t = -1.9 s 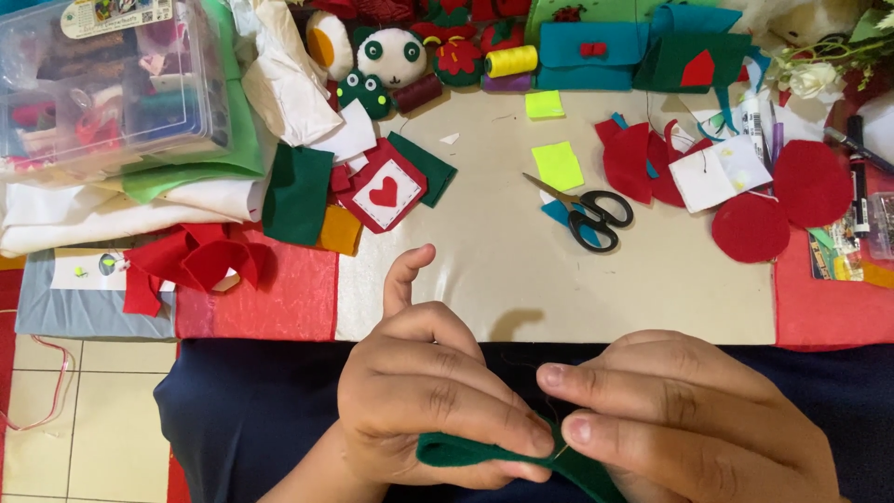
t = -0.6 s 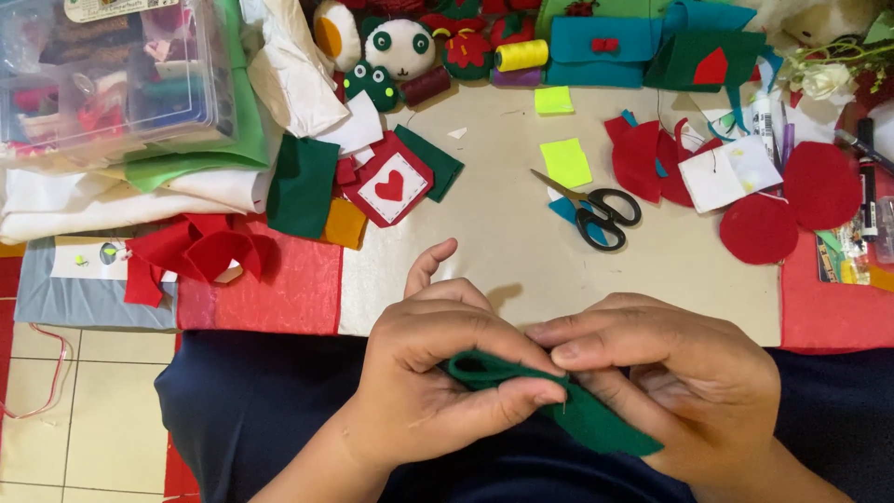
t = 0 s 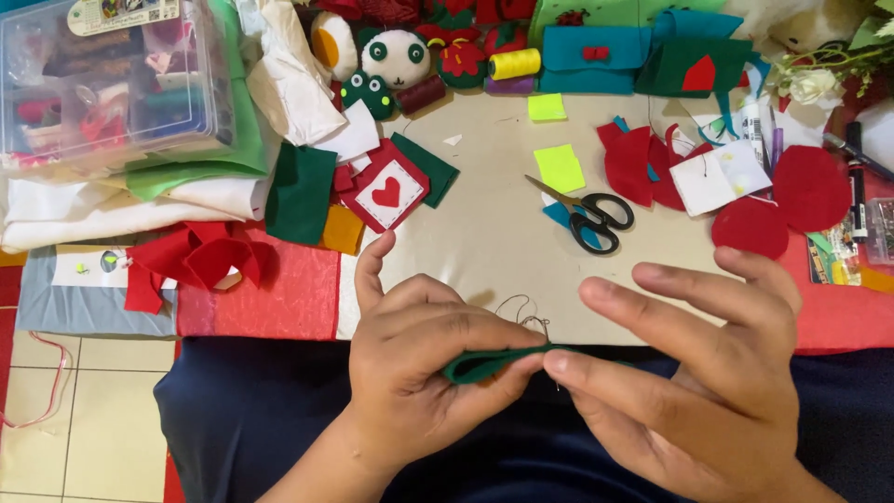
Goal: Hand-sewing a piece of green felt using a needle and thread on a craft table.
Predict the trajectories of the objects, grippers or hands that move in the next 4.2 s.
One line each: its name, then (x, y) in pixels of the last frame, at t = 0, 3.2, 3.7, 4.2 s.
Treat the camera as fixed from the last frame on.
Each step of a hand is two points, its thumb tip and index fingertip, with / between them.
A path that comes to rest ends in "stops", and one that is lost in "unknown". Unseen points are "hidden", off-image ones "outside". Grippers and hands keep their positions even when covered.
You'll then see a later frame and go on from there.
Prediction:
folded dark green felt piece: (514, 362) (498, 312) (507, 315) (497, 310)
sewing needle with dark thread: (555, 380) hidden hidden (642, 307)
left hand: (544, 353)/(532, 343) (498, 310)/(500, 302) (508, 315)/(507, 306) (490, 328)/(486, 313)

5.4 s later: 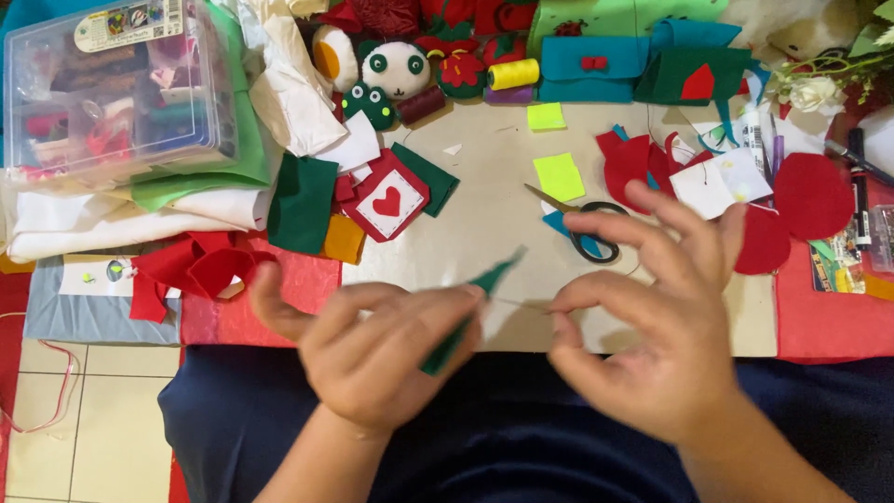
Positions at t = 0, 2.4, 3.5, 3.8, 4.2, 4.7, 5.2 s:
folded dark green felt piece: (468, 310) (445, 330) (362, 353) (317, 395) (384, 320) (345, 352) (320, 365)
sewing needle with dark thread: (534, 306) (605, 348) (700, 389) (672, 413) (722, 393) (713, 384) (700, 383)
left hand: (471, 302)/(470, 296) (451, 325)/(447, 321) (389, 286)/(396, 287) (367, 325)/(355, 317) (370, 289)/(392, 275) (365, 291)/(370, 289) (360, 296)/(353, 299)
right hand: (560, 313)/(562, 319) (859, 340)/(844, 350) (720, 438)/(744, 404) (670, 430)/(696, 412) (669, 399)/(690, 373) (647, 383)/(671, 367) (634, 383)/(658, 374)

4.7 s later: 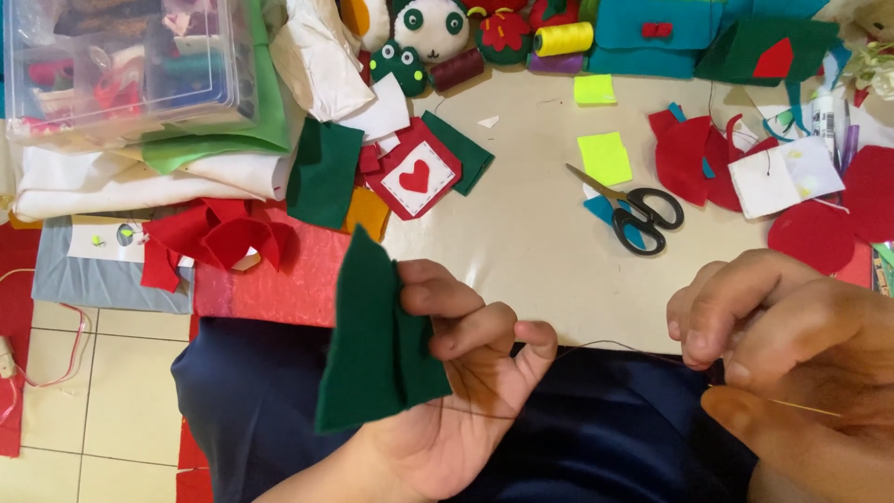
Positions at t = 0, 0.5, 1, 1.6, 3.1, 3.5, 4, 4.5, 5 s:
folded dark green felt piece: (374, 342) (348, 356) (441, 320) (475, 295) (478, 300) (468, 297) (501, 302) (523, 319) (564, 361)
sewing needle with dark thread: (793, 405) (780, 404) (507, 484) (450, 330) (459, 345) (453, 358) hidden hidden hidden
left hand: (397, 276)/(403, 274) (393, 281)/(386, 284) (448, 281)/(452, 278) (481, 309)/(501, 291) (489, 328)/(513, 307) (491, 296)/(498, 296) (453, 324)/(454, 319) (504, 342)/(509, 326) (539, 375)/(547, 353)
right hand: (706, 395)/(744, 382) (694, 396)/(730, 390) outside/(476, 399) (543, 495)/(490, 406) (530, 489)/(476, 418) (537, 481)/(486, 413) unknown

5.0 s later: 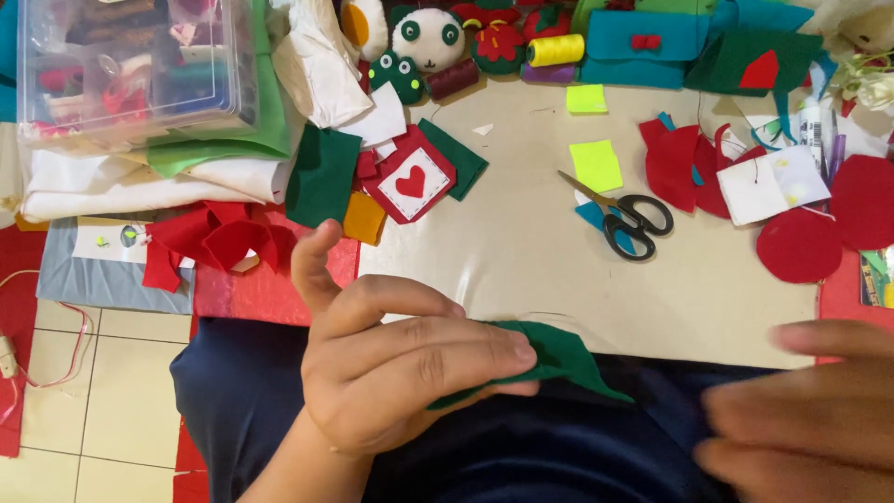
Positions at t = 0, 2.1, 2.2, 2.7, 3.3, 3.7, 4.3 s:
folded dark green felt piece: (542, 356) (549, 387) (546, 384) (553, 383) (558, 388) (553, 399) (549, 400)
sewing needle with dark thread: hidden (552, 337) (576, 457) (560, 427) stops
left hand: (517, 369)/(526, 348) (521, 403)/(532, 398) (519, 402)/(529, 396) (515, 401)/(533, 395) (526, 408)/(537, 392) (521, 414)/(533, 401) (533, 434)/(531, 419)
right hand: (737, 500)/(690, 455) outside/(615, 443) outside/(598, 442) (590, 479)/(583, 410) (591, 486)/(586, 400) (577, 414)/(579, 407) (564, 427)/(568, 414)

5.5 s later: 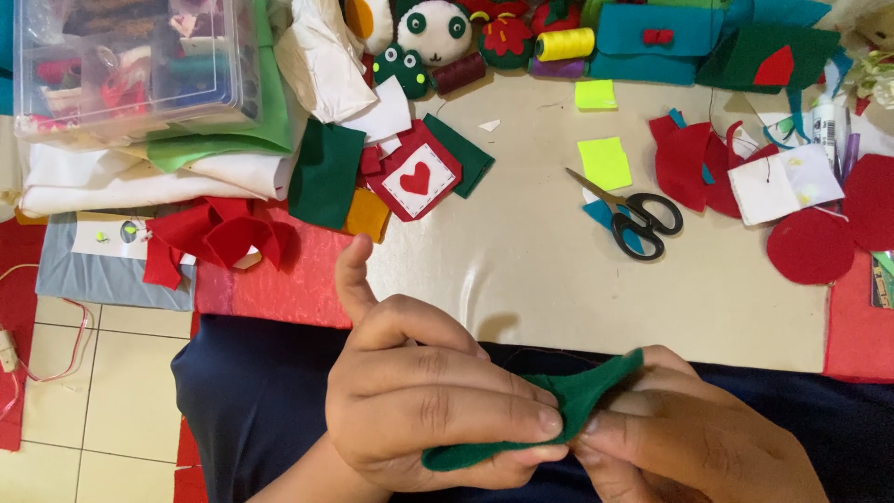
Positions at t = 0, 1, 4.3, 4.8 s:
folded dark green felt piece: (566, 405) (561, 397) (530, 468) (515, 476)
left hand: (537, 439)/(551, 421) (546, 430)/(554, 415) (548, 475)/(556, 455) (541, 482)/(545, 467)

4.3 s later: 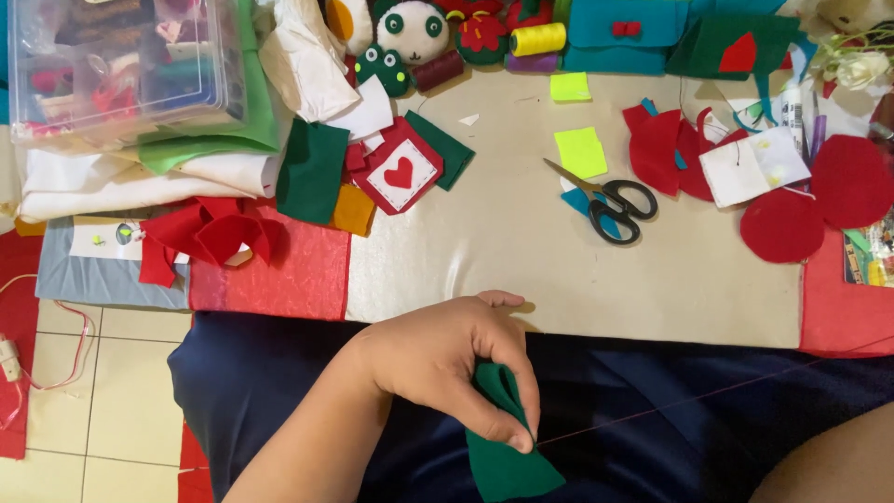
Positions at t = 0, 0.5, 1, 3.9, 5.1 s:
folded dark green felt piece: (503, 444) (490, 453) (537, 320) (540, 404) (472, 404)
sewing needle with dark thread: hidden hidden (630, 258) (603, 340) (565, 408)
left hand: (519, 449)/(529, 431) (514, 457)/(519, 443) (536, 348)/(543, 337) (534, 399)/(534, 375) (510, 443)/(508, 415)

